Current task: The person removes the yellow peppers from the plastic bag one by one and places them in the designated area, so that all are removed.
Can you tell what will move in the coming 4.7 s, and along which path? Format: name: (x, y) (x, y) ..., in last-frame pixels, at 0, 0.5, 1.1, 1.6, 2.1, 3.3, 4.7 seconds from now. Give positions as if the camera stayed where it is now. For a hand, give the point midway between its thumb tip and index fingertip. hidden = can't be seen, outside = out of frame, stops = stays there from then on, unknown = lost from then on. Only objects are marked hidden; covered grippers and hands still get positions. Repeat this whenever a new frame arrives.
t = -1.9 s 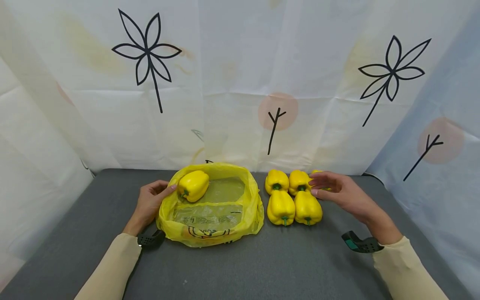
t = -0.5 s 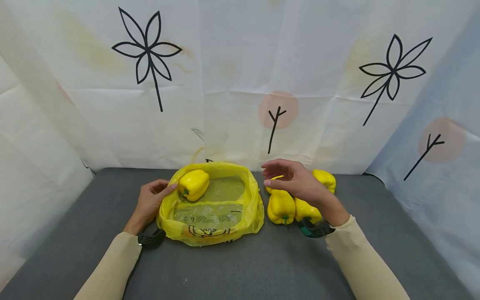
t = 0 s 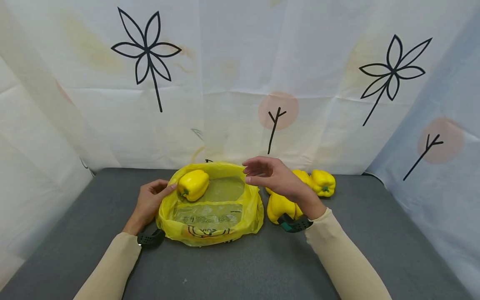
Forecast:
right hand: (244, 174) (230, 172) (221, 170) (213, 169) (206, 172) (194, 182) (193, 183)

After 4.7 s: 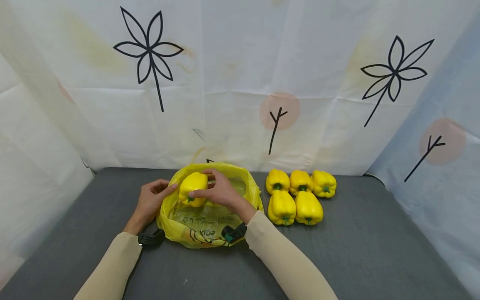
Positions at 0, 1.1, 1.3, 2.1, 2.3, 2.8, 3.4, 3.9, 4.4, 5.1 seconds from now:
yellow bell pepper: (193, 189) (202, 185) (204, 186) (223, 186) (229, 185) (243, 186) (263, 187) (281, 188) (299, 190) (322, 191)
right hand: (194, 182) (203, 181) (207, 181) (226, 181) (232, 181) (245, 182) (266, 183) (285, 185) (303, 186) (327, 186)

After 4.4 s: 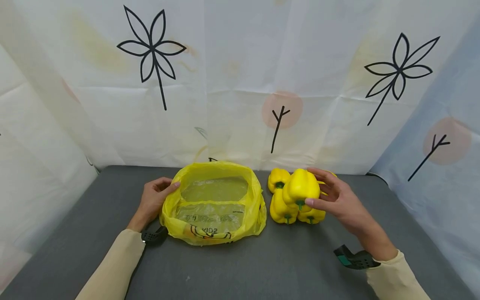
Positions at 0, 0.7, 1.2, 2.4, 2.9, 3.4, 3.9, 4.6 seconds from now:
yellow bell pepper: (301, 189) (324, 190) (339, 194) (339, 209) stops
right hand: (305, 184) (330, 185) (344, 188) (344, 202) (341, 204) (340, 203) (340, 203) (343, 198)

